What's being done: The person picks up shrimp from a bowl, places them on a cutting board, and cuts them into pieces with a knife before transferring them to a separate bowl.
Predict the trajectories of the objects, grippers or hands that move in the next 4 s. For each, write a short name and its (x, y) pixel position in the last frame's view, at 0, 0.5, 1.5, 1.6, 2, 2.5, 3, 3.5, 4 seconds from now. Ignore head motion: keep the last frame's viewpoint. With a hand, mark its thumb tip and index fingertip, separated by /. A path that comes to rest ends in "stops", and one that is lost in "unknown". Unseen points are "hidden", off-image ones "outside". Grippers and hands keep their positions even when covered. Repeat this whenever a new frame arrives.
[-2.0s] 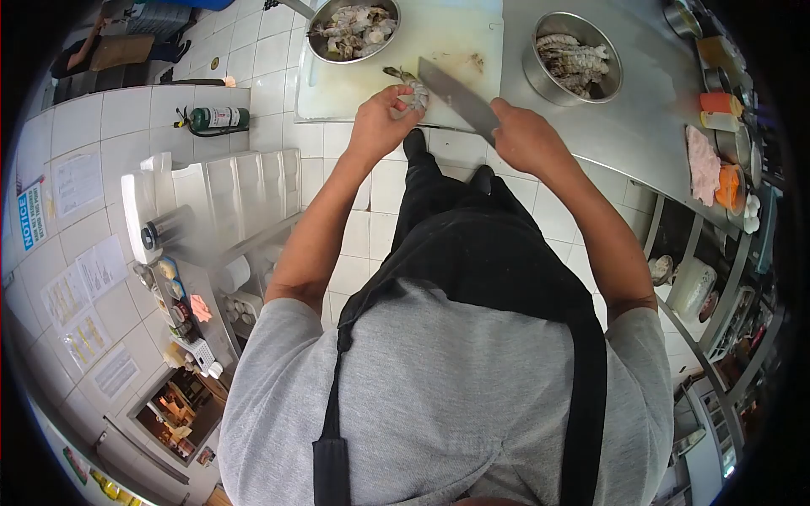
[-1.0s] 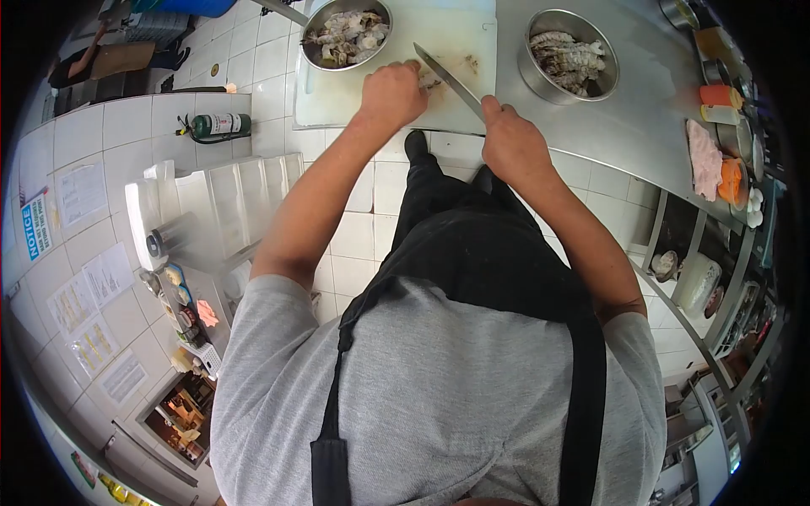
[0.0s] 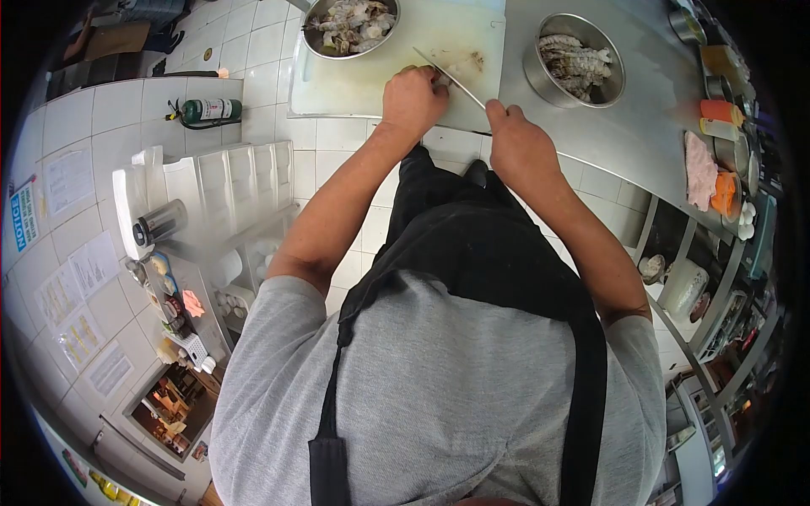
steel cleaver knife: (457, 83) (460, 91) (445, 81) (448, 81) (439, 84) (439, 91) stops
left hand: (439, 89)/(435, 80) (436, 91)/(430, 78) (434, 95)/(424, 85) (434, 94)/(423, 85) (433, 95)/(426, 86) (428, 101)/(421, 93) (427, 103)/(416, 96) (425, 108)/(418, 97) (422, 110)/(414, 103)
right hand: (503, 132)/(499, 119) (507, 136)/(504, 122) (488, 118)/(483, 104) (494, 122)/(488, 107) (484, 125)/(479, 110) (483, 133)/(479, 119) (480, 136)/(476, 122) (477, 132)/(473, 117) (481, 137)/(476, 124)

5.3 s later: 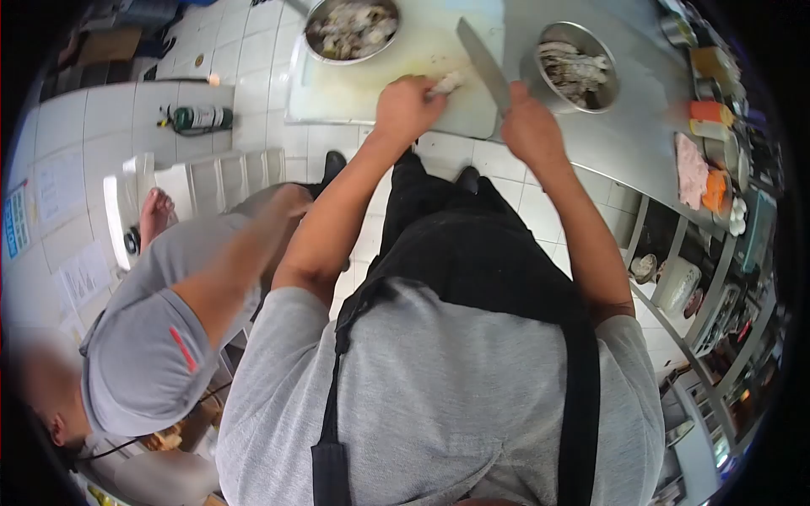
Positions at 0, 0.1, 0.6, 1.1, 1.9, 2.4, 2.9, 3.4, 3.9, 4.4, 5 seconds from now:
steel cleaver knife: (487, 68) (489, 67) (496, 65) (491, 64) (490, 76) (473, 53) (492, 69) (492, 71) (501, 78) (492, 111) (485, 117)
raw peeled shrimp: (444, 86) (441, 79) (596, 71) (596, 71) (596, 71) hidden hidden hidden hidden hidden hidden
raw peeled shrimp: hidden hidden hidden hidden hidden hidden hidden (387, 10) (447, 63) (454, 58) (454, 62)
left hand: (444, 100)/(431, 90) (447, 94)/(432, 91) (502, 73)/(479, 50) (425, 120)/(415, 81) (541, 78)/(541, 76) (554, 112)/(574, 97) outside (386, 29)/(395, 21) (434, 81)/(438, 66) (445, 74)/(447, 57) (445, 79)/(443, 58)
right hand: (513, 114)/(516, 96) (514, 117)/(517, 100) (512, 119)/(515, 107) (510, 119)/(512, 109) (508, 113)/(508, 99) (506, 121)/(503, 110) (510, 114)/(518, 106) (506, 113)/(517, 99) (509, 119)/(523, 104) (499, 145)/(509, 125) (493, 149)/(492, 137)

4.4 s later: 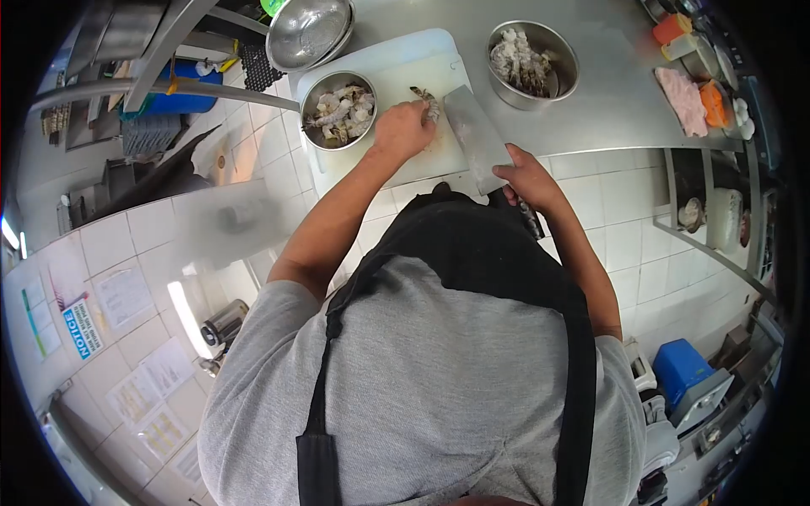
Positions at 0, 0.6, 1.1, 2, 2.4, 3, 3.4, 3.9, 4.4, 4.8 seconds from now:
steel cleaver knife: (478, 140) (474, 148) (472, 142) (461, 142) (471, 136) (464, 121) (465, 128) (454, 128) (451, 127) (447, 132)
raw peeled shrimp: (430, 106) (432, 109) (429, 109) (421, 120) (420, 119) (419, 129) (427, 135) (432, 123) stops
left hand: (428, 123)/(424, 107) (431, 128)/(423, 109) (432, 128)/(421, 113) (434, 125)/(415, 121) (435, 126)/(414, 122) (417, 143)/(408, 133) (415, 133)/(430, 123) (425, 131)/(415, 131) (433, 125)/(430, 117) (431, 125)/(426, 120)
right hand: (493, 169)/(499, 145) (491, 174)/(488, 162) (487, 172)/(493, 150) (476, 169)/(479, 154) (487, 167)/(492, 156) (496, 154)/(501, 142) (495, 158)/(499, 142) (491, 166)/(491, 153) stops

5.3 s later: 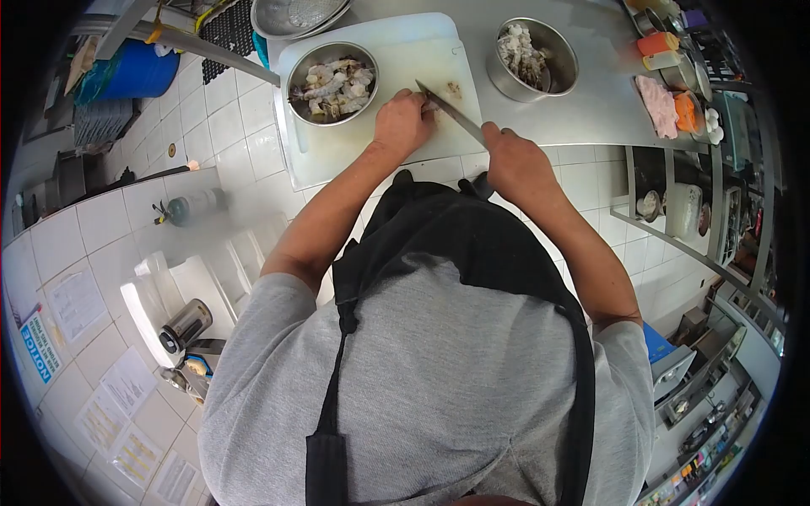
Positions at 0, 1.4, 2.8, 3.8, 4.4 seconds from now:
steel cleaver knife: (456, 116) (446, 125) (479, 92) (480, 93) (468, 131)
left hand: (428, 110)/(424, 103) (419, 118)/(410, 114) (336, 44)/(320, 33) (424, 114)/(419, 105) (418, 108)/(407, 94)
right hand: (499, 152)/(495, 141) (488, 158)/(482, 144) (501, 136)/(504, 118) (505, 140)/(508, 123) (486, 163)/(485, 151)

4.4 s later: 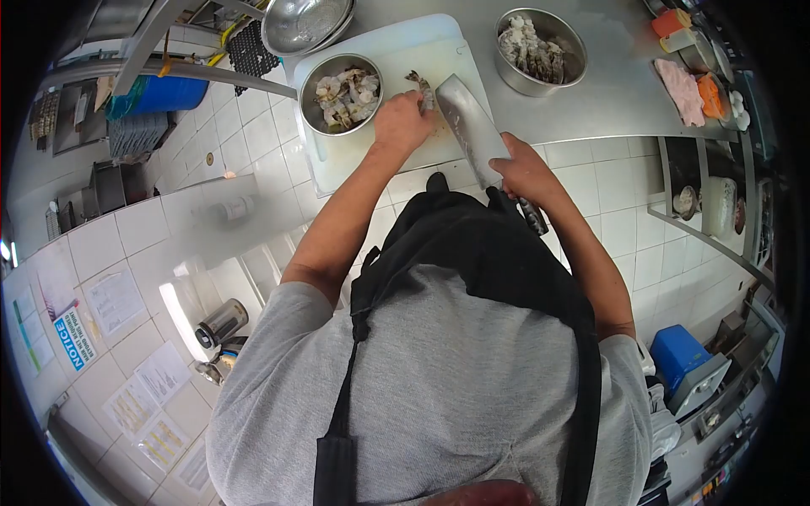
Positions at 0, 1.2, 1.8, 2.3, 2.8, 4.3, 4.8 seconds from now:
steel cleaver knife: (475, 132) (452, 113) (474, 113) (481, 112) (483, 115) (448, 108) (449, 108)
raw peeled shrimp: (425, 92) (419, 103) (423, 103) (439, 118) stops
left hand: (427, 111)/(417, 99) (432, 116)/(416, 108) (430, 118)/(412, 106) (430, 120)/(441, 109) (442, 122)/(437, 112) (437, 120)/(435, 112) (435, 125)/(431, 117)
right hand: (495, 162)/(496, 151) (468, 144)/(474, 134) (497, 148)/(501, 132) (503, 146)/(512, 126) (507, 149)/(513, 131) (491, 144)/(487, 130) (495, 147)/(490, 132)

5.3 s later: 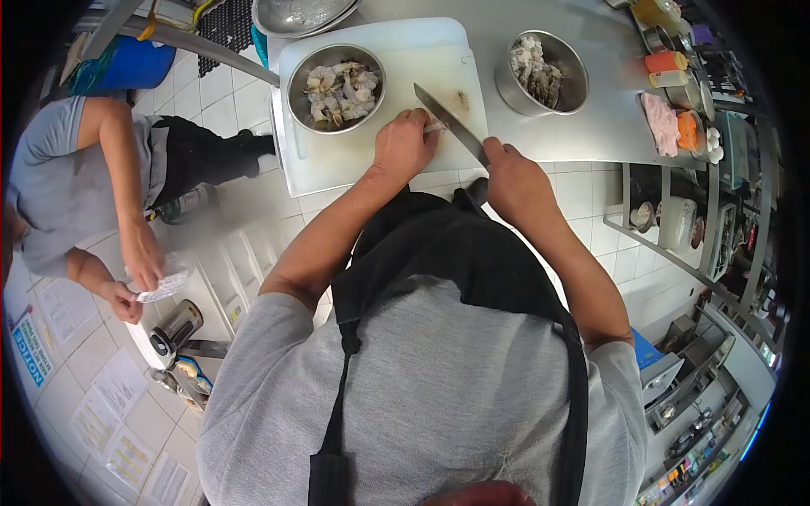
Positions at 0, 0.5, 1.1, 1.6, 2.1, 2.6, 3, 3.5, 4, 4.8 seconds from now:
steel cleaver knife: (456, 128) (455, 136) (445, 143) (459, 115) (488, 145) (474, 102) (475, 102) (482, 132) (488, 152) (478, 156)
raw peeled shrimp: (435, 125) (438, 126) (437, 127) (432, 137) (533, 71) hidden hidden hidden hidden hidden
raw peeled shrimp: hidden hidden hidden hidden hidden (330, 78) (371, 80) (440, 109) stops
left hand: (432, 133)/(427, 124) (426, 136)/(420, 129) (425, 146)/(419, 138) (426, 147)/(419, 138) (532, 93)/(531, 55) (333, 83)/(321, 70) (370, 84)/(380, 77) (439, 127)/(423, 111) (438, 127)/(435, 111) (436, 125)/(434, 107)
right hand: (499, 173)/(496, 157) (500, 181)/(496, 166) (488, 182)/(485, 165) (494, 163)/(494, 147) (499, 151)/(503, 133) (499, 151)/(504, 136) (499, 151)/(503, 135) (501, 167)/(509, 150) (505, 186)/(505, 178) (500, 189)/(494, 177)

